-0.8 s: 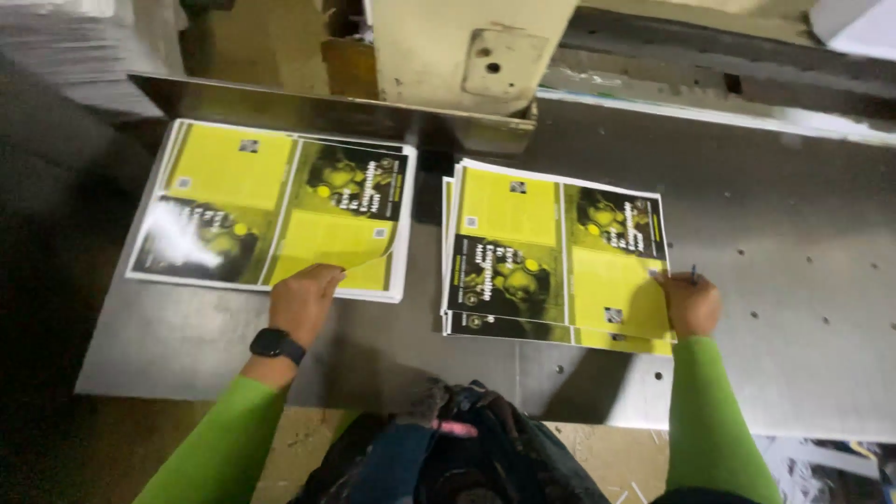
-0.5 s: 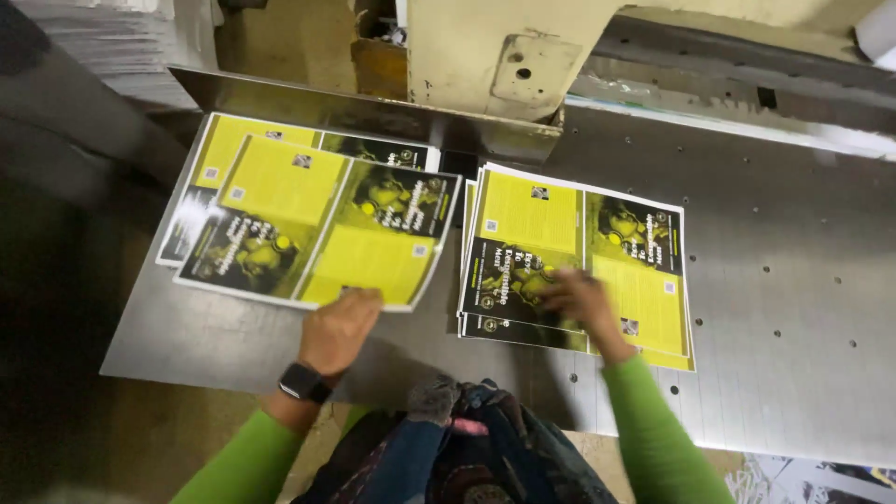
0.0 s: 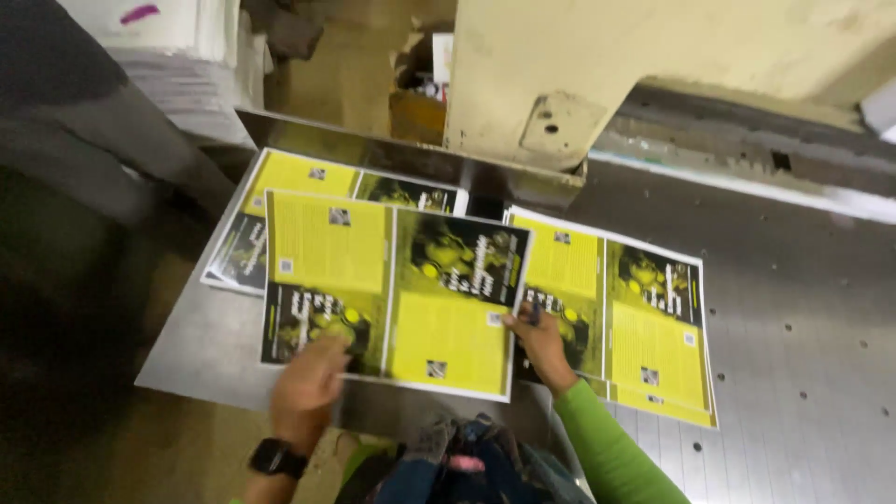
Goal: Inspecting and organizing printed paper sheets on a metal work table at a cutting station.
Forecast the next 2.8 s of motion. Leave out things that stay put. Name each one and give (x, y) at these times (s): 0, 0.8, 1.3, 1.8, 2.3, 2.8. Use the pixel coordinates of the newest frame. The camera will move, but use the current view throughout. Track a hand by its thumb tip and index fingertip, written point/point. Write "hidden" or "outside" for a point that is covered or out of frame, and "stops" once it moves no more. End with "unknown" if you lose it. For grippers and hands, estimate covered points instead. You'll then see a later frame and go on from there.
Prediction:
yellow and black printed sheet with white back: (389, 294) (393, 307) (211, 410) (205, 453) (244, 401) (234, 418)
blue pen: (535, 308) (558, 318) (387, 277) (308, 334) (270, 324) (220, 323)
left hand: (339, 366)/(343, 339) (234, 358)/(190, 315) outside/(108, 471) (302, 502)/outside (266, 371)/(230, 335) (285, 371)/(236, 333)
right hand: (505, 317)/(525, 330) (525, 320)/(536, 335) (349, 283)/(350, 276) (294, 358)/(288, 350) (272, 333)/(264, 313) (217, 330)/(210, 318)

